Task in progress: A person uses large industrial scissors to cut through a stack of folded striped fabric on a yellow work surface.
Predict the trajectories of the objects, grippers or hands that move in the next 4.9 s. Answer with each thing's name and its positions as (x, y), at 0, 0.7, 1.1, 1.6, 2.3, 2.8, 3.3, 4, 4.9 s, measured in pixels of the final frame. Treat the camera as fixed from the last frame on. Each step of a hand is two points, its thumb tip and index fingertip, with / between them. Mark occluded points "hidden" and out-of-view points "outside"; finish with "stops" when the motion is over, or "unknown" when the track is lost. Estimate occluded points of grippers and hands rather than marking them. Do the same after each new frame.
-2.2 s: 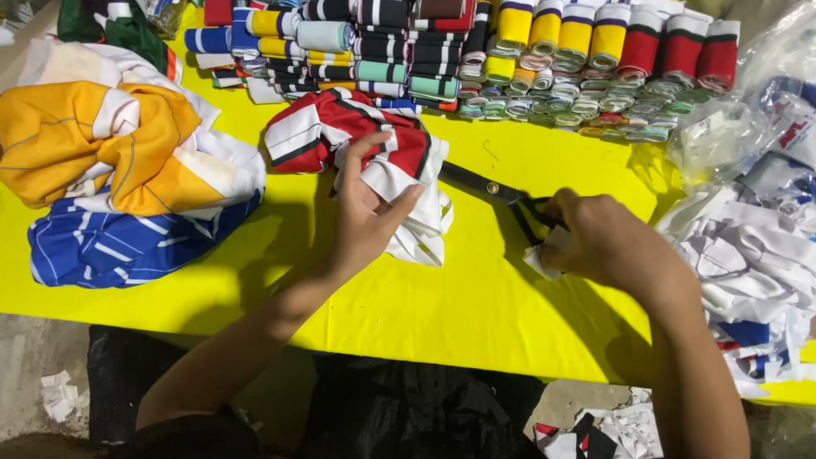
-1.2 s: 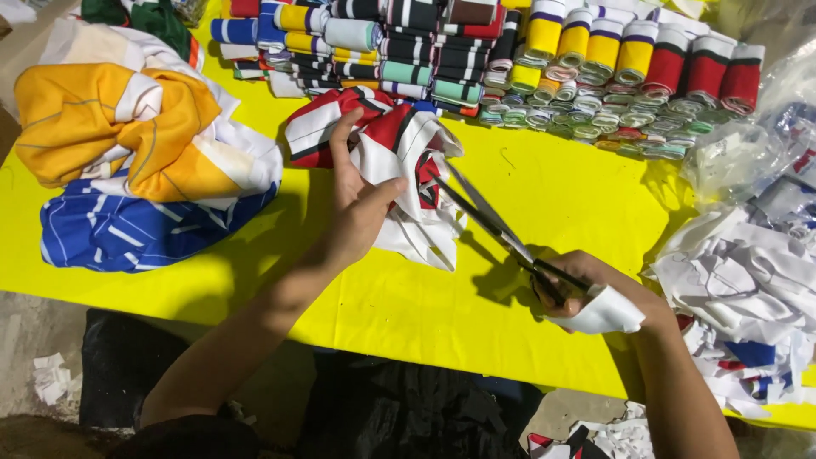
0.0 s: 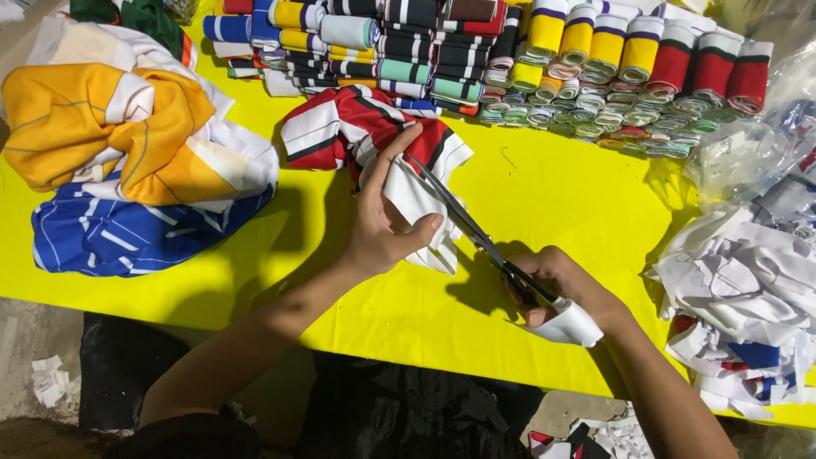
left hand: (433, 217)/(407, 122) (432, 220)/(403, 119) (434, 221)/(402, 118) (437, 222)/(400, 116) (439, 217)/(398, 112) (434, 187)/(392, 109) (424, 182)/(393, 124) (441, 203)/(403, 121) (450, 222)/(417, 121)
right hand: (528, 320)/(516, 306) (516, 316)/(519, 308) (521, 317)/(524, 305) (522, 325)/(517, 306) (511, 310)/(520, 309) (513, 310)/(522, 309) (511, 313)/(523, 307) (529, 329)/(517, 314) (530, 333)/(515, 312)

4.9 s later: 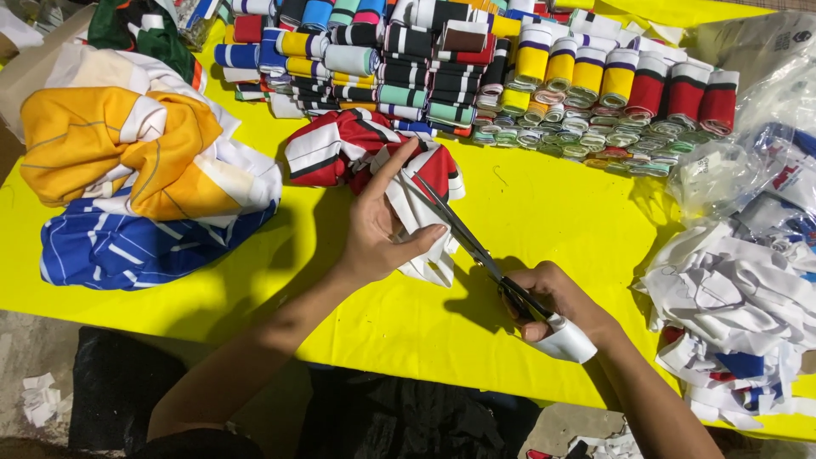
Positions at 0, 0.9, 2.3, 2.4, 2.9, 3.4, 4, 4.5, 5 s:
left hand: (446, 234)/(414, 140) (447, 234)/(416, 138) (445, 239)/(410, 140) (446, 239)/(409, 138) (446, 239)/(409, 139) (447, 239)/(408, 137) (447, 240)/(404, 136) (449, 240)/(405, 133) (414, 194)/(403, 147)
right hand: (523, 340)/(509, 322) (516, 335)/(515, 321) (518, 330)/(518, 323) (518, 330)/(517, 322) (511, 319)/(521, 320) (505, 317)/(526, 320) stops

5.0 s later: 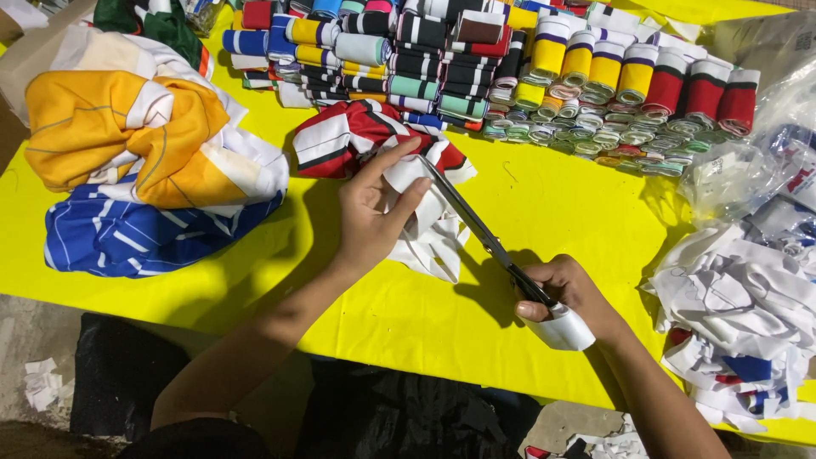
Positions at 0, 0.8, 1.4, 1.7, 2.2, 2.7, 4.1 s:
large black scissors with white-wrapped handle: (493, 245) (494, 244) (493, 244) (495, 242) (511, 209) (500, 186) (538, 176)
red, white and black striped fabric: (388, 163) (387, 164) (388, 166) (389, 164) (391, 168) (407, 176) (413, 187)
left hand: (425, 187)/(415, 139) (444, 221)/(426, 145) (444, 224)/(424, 145) (442, 220)/(418, 137) (442, 220)/(430, 160) (498, 326)/(469, 228) (416, 195)/(471, 190)
right hand: (514, 309)/(529, 316) (517, 314)/(520, 314) (510, 307)/(527, 316) (512, 309)/(527, 316) (511, 282)/(516, 288) (478, 246)/(481, 253) (488, 242)/(507, 229)

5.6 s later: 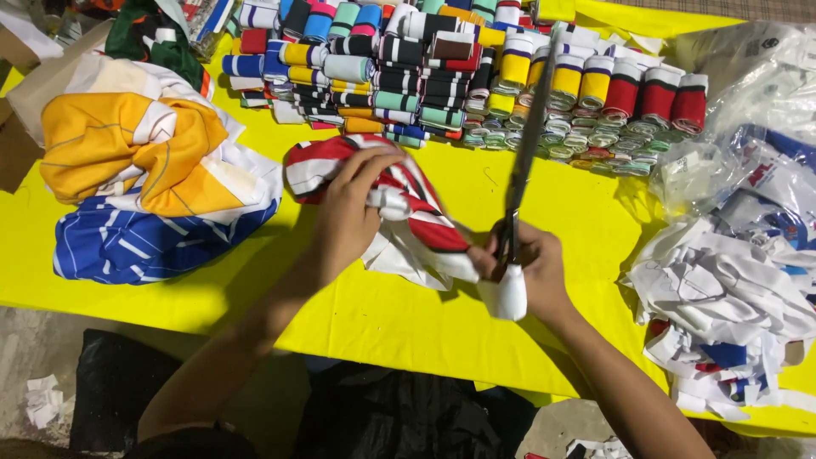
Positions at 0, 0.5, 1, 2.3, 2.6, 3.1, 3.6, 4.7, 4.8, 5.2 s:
large black scissors with white-wrapped handle: (516, 191) (505, 194) (512, 183) (514, 173) (502, 181) (516, 176) (509, 175) (553, 173) (553, 172) (533, 182)
red, white and black striped fabric: (393, 204) (425, 207) (425, 204) (420, 203) (425, 202) (425, 212) (434, 221) (431, 212) stops
left hand: (369, 205)/(402, 164) (393, 239)/(422, 150) (449, 245)/(432, 239) (419, 190)/(420, 145) (449, 217)/(421, 165) (401, 209)/(411, 202) (438, 233)/(443, 188) (392, 171)/(357, 143) (431, 247)/(411, 231) (450, 221)/(449, 222)
right hand: (471, 256)/(486, 251) (459, 271)/(473, 267) (463, 253)/(474, 250) (456, 240)/(473, 229) (456, 250)/(474, 240) (459, 245)/(478, 234) (463, 242)/(481, 235) (491, 226)/(503, 223) (491, 227)/(503, 226) (476, 243)/(496, 237)

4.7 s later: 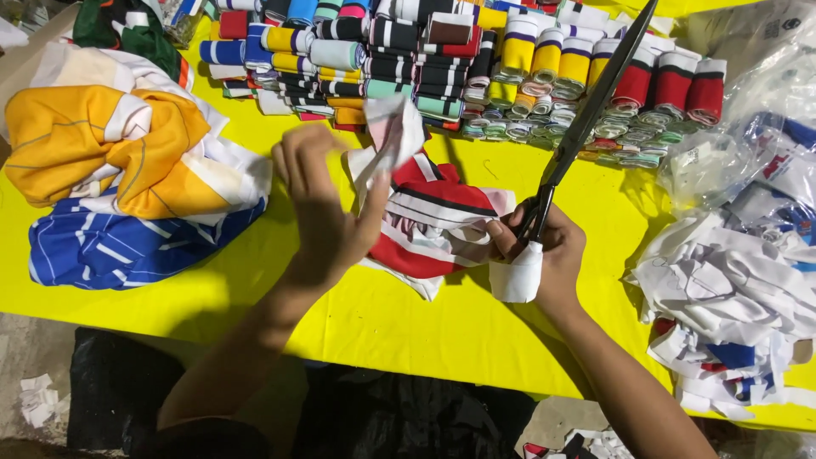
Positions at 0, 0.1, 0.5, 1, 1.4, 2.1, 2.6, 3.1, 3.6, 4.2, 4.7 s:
large black scissors with white-wrapped handle: (556, 170) (556, 168) (534, 179) (520, 178) (531, 175) (546, 167) (553, 171) (548, 166) (564, 170) (541, 165) (526, 168)
left hand: (384, 171)/(346, 141) (428, 249)/(406, 233) (447, 221)/(446, 221) (385, 171)/(426, 156) (449, 225)/(442, 198) (445, 213)/(434, 173) (439, 202)/(426, 183) (449, 224)/(435, 188) (446, 228)/(409, 184) (460, 224)/(469, 187) (450, 228)/(463, 213)
right hand: (490, 226)/(503, 223) (490, 227)/(503, 225) (475, 245)/(495, 238) (454, 246)/(478, 234) (461, 237)/(484, 226) (474, 228)/(496, 223) (473, 237)/(504, 229) (475, 225)/(496, 226) (496, 212)/(507, 215) (477, 229)/(493, 225) (467, 233)/(485, 230)

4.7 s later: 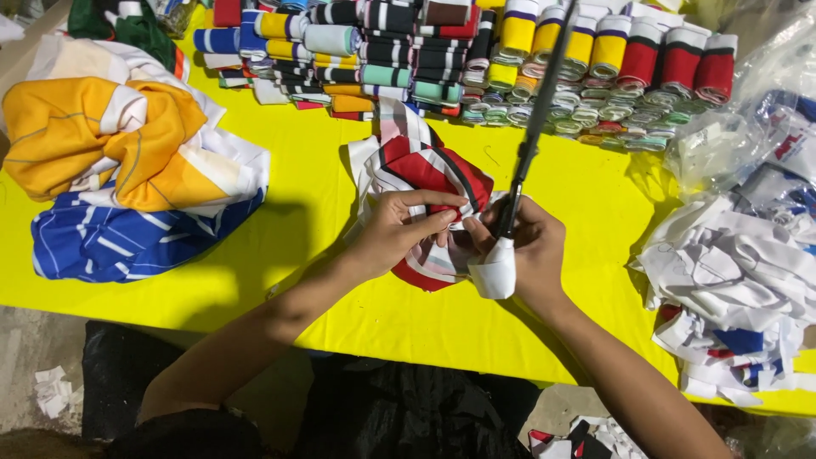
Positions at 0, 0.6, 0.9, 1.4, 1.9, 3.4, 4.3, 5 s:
large black scissors with white-wrapped handle: (527, 153) (534, 141) (542, 142) (547, 141) (552, 152) (476, 226) (480, 220) (480, 218)
left hand: (450, 217)/(463, 200) (484, 191)/(486, 174) (482, 197)/(482, 182) (475, 195)/(479, 186) (459, 181)/(464, 164) (420, 156)/(417, 103) (427, 161)/(421, 116) (423, 155)/(416, 108)
right hand: (467, 221)/(485, 217) (484, 205)/(499, 197) (488, 205)/(499, 197) (494, 205)/(506, 196) (495, 218)/(515, 216) (489, 291)/(497, 296) (495, 289)/(482, 276) (491, 281)/(484, 278)

